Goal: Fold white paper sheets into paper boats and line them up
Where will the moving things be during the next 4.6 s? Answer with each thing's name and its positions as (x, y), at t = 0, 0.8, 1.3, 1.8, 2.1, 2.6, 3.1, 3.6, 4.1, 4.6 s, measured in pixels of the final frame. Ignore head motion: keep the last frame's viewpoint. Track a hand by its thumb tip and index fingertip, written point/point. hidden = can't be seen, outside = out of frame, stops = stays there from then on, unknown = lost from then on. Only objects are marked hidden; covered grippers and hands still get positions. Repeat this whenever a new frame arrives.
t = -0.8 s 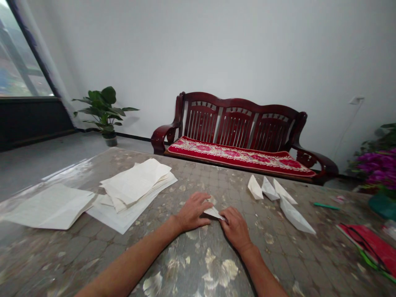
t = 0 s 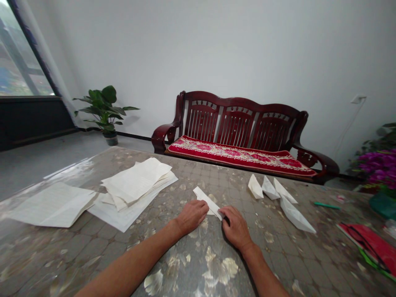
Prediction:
left hand: (206, 213)/(206, 214) (209, 214)/(215, 211) (208, 214)/(216, 209) (210, 213)/(216, 210) (211, 212)/(216, 211) (210, 211)/(212, 208) (212, 210)/(212, 210) (212, 206)/(211, 206) stops
right hand: (227, 221)/(218, 213) (224, 219)/(217, 214) (224, 218)/(218, 213) (227, 219)/(218, 217) (227, 220)/(217, 216) (229, 218)/(219, 213) (228, 217)/(218, 211) (226, 216)/(219, 210) (227, 213)/(222, 210) (231, 216)/(224, 212)

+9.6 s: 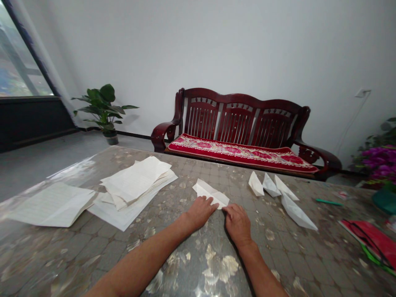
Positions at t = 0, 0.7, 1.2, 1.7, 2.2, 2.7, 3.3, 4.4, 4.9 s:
partly folded white paper: (211, 193) (211, 193) (210, 193) (210, 193) (211, 193) (211, 193) (208, 195) (209, 200) (208, 207)
left hand: (212, 211)/(218, 206) (211, 212)/(218, 206) (211, 212)/(217, 207) (212, 213)/(218, 208) (213, 213)/(219, 208) (213, 212)/(220, 206) (214, 211)/(219, 206) (207, 195)/(207, 196) (211, 209)/(212, 199)
right hand: (230, 212)/(222, 210) (224, 206)/(223, 208) (223, 204)/(223, 206) (225, 205)/(223, 206) (230, 215)/(224, 206) (233, 213)/(226, 207) (228, 206)/(223, 204) (229, 213)/(221, 210) (229, 213)/(221, 212)

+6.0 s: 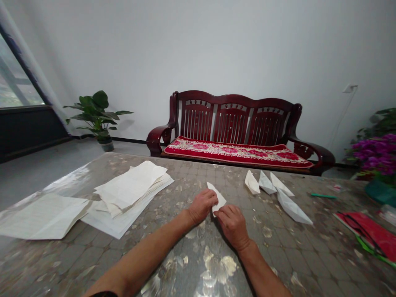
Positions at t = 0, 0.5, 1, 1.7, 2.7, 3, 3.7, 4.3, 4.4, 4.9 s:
left hand: (216, 202)/(217, 206) (208, 219)/(212, 219) (213, 220)/(212, 222) (212, 220)/(210, 223) (212, 227)/(213, 225) (211, 227)/(214, 224) (215, 219)/(213, 219) (212, 208)/(208, 190) (210, 205)/(207, 188) (214, 203)/(214, 199)
right hand: (217, 214)/(215, 216) (215, 215)/(214, 217) (215, 216)/(211, 216) (217, 214)/(217, 215) (220, 212)/(220, 212) (218, 213)/(219, 214) (221, 210)/(223, 207) (221, 210)/(222, 200) (220, 211)/(221, 202) (224, 209)/(223, 203)

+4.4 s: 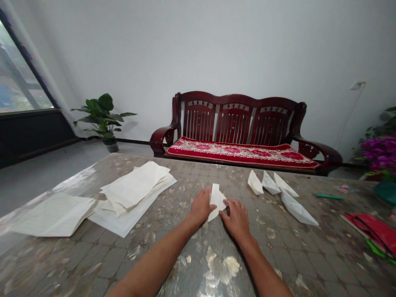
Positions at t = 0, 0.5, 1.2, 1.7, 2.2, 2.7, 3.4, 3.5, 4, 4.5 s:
left hand: (213, 205)/(209, 188) (217, 203)/(216, 199) (208, 207)/(217, 206) (211, 223)/(213, 207) (202, 210)/(209, 207) (202, 212)/(208, 208) (202, 214)/(206, 212) (202, 214)/(205, 213) (206, 216)/(206, 220) (204, 215)/(208, 212)
right hand: (223, 211)/(224, 202) (227, 209)/(226, 203) (223, 214)/(217, 213) (220, 215)/(212, 213) (212, 216)/(210, 214) (211, 212)/(211, 215) (213, 211)/(211, 214) (212, 214)/(209, 216) (215, 214)/(208, 214) (213, 214)/(210, 218)

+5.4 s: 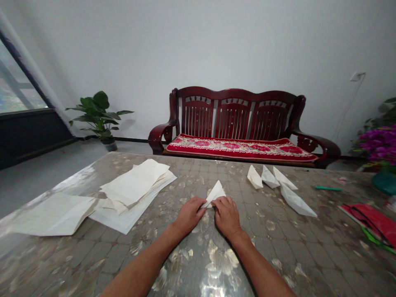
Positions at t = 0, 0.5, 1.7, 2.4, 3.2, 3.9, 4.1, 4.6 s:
partly folded white paper: (215, 196) (218, 196) (211, 204) (213, 198) (207, 201) stops
left hand: (204, 208)/(208, 205) (209, 206)/(211, 210) (208, 200)/(210, 189) (205, 193)/(205, 193) (202, 211)/(207, 211) (207, 214)/(211, 214) (210, 215)/(217, 212) (213, 218)/(221, 211)
right hand: (218, 209)/(211, 206) (217, 210)/(208, 212) (222, 217)/(215, 221) (225, 213)/(219, 205) (217, 212)/(215, 201) (228, 208)/(220, 203) (228, 212)/(218, 211) (228, 214)/(221, 213)

